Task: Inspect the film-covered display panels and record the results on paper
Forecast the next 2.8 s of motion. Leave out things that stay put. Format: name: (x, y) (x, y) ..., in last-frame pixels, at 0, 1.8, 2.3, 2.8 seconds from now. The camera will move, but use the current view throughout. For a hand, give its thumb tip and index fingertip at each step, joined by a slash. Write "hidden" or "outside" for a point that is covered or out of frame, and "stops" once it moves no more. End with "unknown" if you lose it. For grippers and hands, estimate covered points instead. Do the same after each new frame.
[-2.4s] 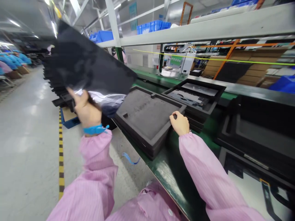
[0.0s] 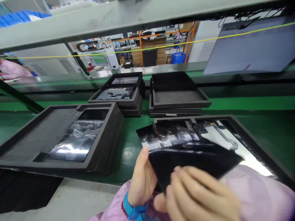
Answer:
film-covered display panel: (187, 153) (163, 155) (170, 163) (170, 162)
left hand: (151, 144)/(159, 134) (163, 175)/(145, 130) unknown

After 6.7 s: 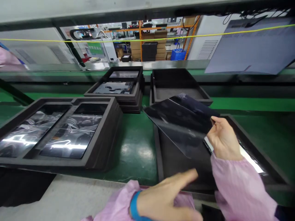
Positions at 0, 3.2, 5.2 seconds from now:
film-covered display panel: (182, 122) (184, 153) (69, 125)
left hand: outside/(198, 172) (145, 139)/(145, 124) (76, 129)/(91, 108)
right hand: (210, 116)/(210, 112) (196, 125)/(203, 134) unknown

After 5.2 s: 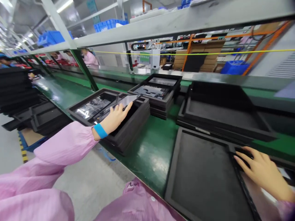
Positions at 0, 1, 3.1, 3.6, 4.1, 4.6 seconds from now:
film-covered display panel: (115, 109) (119, 114) stops
film-covered display panel: hidden (247, 186) (206, 172) (210, 174) (214, 175) (226, 173)
left hand: (118, 113)/(131, 102) (199, 163)/(195, 159) (180, 179)/(173, 139) unknown

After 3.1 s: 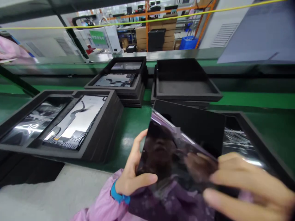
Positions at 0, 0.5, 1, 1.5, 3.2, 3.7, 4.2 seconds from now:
film-covered display panel: (180, 163) (182, 160) (185, 158) (194, 153) hidden (43, 113) (23, 117)
film-covered display panel: (242, 144) (242, 144) (242, 144) hidden hidden (232, 141) (263, 145)

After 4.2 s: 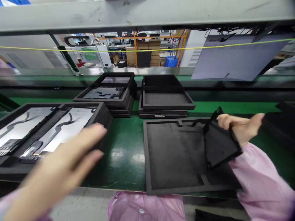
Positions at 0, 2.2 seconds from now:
film-covered display panel: (220, 141) (160, 162)
left hand: (95, 150)/(97, 128) (138, 167)/(128, 130)
right hand: (258, 116)/(227, 132) (177, 185)/(163, 189)

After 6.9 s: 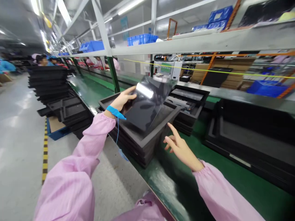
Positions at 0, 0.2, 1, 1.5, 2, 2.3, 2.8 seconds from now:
film-covered display panel: (147, 104) (144, 121) (143, 119) stops
left hand: (136, 95)/(137, 87) (142, 106)/(144, 104) unknown
right hand: (166, 136)/(168, 124) (174, 142)/(174, 129) (161, 120)/(171, 112) (154, 161)/(158, 144) (152, 174)/(148, 160) stops

